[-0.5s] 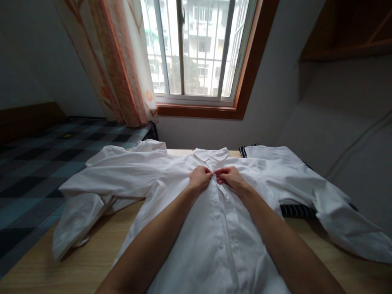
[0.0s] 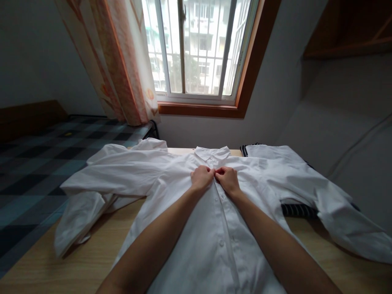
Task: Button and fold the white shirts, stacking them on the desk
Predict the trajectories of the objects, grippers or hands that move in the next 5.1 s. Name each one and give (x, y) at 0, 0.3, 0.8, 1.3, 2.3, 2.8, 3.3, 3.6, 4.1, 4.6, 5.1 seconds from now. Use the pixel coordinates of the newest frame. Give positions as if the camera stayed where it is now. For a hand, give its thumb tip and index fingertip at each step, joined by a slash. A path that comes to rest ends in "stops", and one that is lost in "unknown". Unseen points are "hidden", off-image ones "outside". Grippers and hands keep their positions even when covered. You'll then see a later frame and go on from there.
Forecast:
left hand: (213, 169)/(212, 175) (211, 171)/(212, 175) (211, 170)/(210, 174) (211, 170)/(211, 174) (211, 171)/(211, 171) (211, 173)/(213, 167) (211, 170)/(213, 166) (211, 188)/(213, 189) (215, 190)/(213, 193) stops
right hand: (214, 172)/(214, 174) (215, 173)/(214, 175) (215, 173)/(213, 174) (216, 173)/(215, 175) (218, 172)/(218, 173) (221, 197)/(218, 184) (225, 219)/(222, 204) (220, 195)/(222, 190) (218, 192)/(218, 193) (223, 186)/(221, 189) (221, 191)/(217, 189)

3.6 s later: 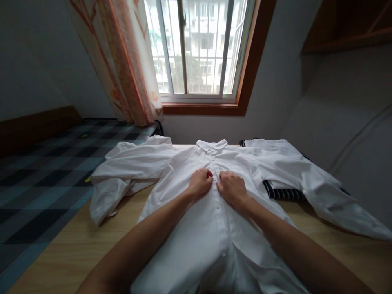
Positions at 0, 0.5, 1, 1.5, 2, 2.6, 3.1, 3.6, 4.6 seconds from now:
left hand: (211, 177)/(212, 178) (214, 178)/(213, 181) (214, 177)/(214, 181) (213, 176)/(214, 180) (212, 176)/(214, 180) (214, 175)/(214, 181) (211, 175)/(213, 179) (212, 176)/(213, 179) outside
right hand: (218, 182)/(220, 179) (217, 180)/(217, 181) (221, 174)/(219, 177) (219, 178)/(216, 178) (215, 179)/(216, 180) (216, 177)/(215, 179) (215, 177)/(216, 180) (214, 177)/(218, 179) (272, 293)/(257, 277)

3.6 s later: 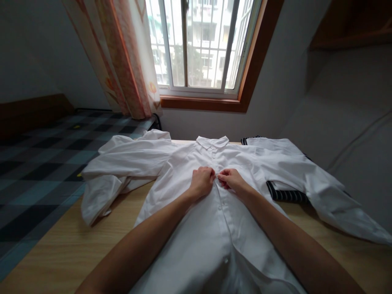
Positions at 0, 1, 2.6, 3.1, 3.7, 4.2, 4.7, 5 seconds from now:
white button-up shirt: (218, 199) (219, 201) (225, 206) (221, 207) (221, 206) (218, 199) (217, 188) (215, 190)
left hand: (214, 175)/(214, 178) outside (138, 260)/(138, 258) (214, 220)/(209, 209) outside/(226, 264) (205, 244)/(204, 235) (204, 181)/(204, 167) (205, 179)/(204, 173)
right hand: (215, 176)/(219, 178) outside/(259, 282) unknown

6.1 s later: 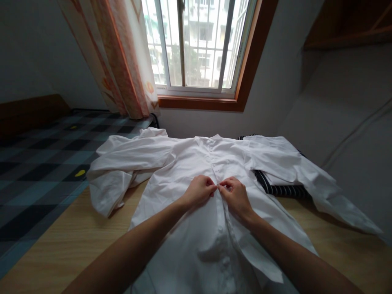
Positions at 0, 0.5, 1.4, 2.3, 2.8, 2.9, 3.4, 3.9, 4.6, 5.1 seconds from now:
white button-up shirt: (217, 188) (218, 188) (217, 189) (217, 188) (216, 188) (216, 188) (217, 188) (217, 188) (217, 193) (218, 201)
left hand: (215, 188)/(214, 195) (215, 189)/(215, 192) (216, 189)/(216, 191) (214, 189)/(215, 192) (213, 190)/(215, 191) (213, 190)/(215, 191) (215, 188)/(215, 196) (213, 188)/(216, 194) (212, 203)/(212, 201) (218, 257)/(217, 241)
right hand: (220, 186)/(217, 187) (220, 186)/(216, 190) (219, 189)/(218, 192) (219, 186)/(218, 188) (218, 187)/(218, 188) (218, 187)/(218, 187) (220, 187)/(219, 188) (220, 187)/(219, 188) (230, 206)/(229, 205) outside/(239, 280)

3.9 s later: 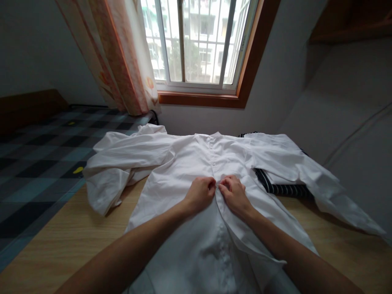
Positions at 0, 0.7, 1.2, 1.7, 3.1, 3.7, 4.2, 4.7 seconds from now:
white button-up shirt: (217, 186) (217, 192) (217, 200) stops
left hand: (213, 187)/(216, 192) (212, 202)/(211, 200) (217, 257)/(216, 240) (218, 240)/(220, 231) (219, 227)/(219, 231) (218, 228)/(217, 235) (221, 228)/(221, 239) (217, 227)/(218, 237)
right hand: (220, 185)/(219, 187) (230, 206)/(229, 204) outside/(239, 282) outside (230, 226)/(230, 222) (226, 228)/(225, 224) (225, 231)/(225, 225) (223, 231)/(228, 227)

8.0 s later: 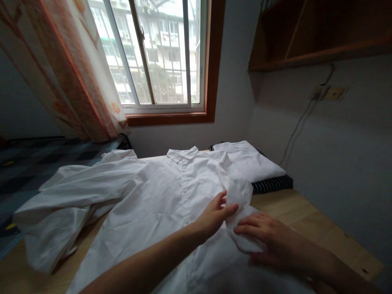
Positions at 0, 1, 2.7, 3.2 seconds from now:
white button-up shirt: (188, 212) (188, 209) (189, 195) (187, 207)
left hand: (238, 204)/(231, 191) (215, 185)/(228, 196) (288, 173)/(272, 157) (229, 201)/(227, 186)
right hand: (252, 245)/(238, 229) (260, 194)/(247, 187) unknown

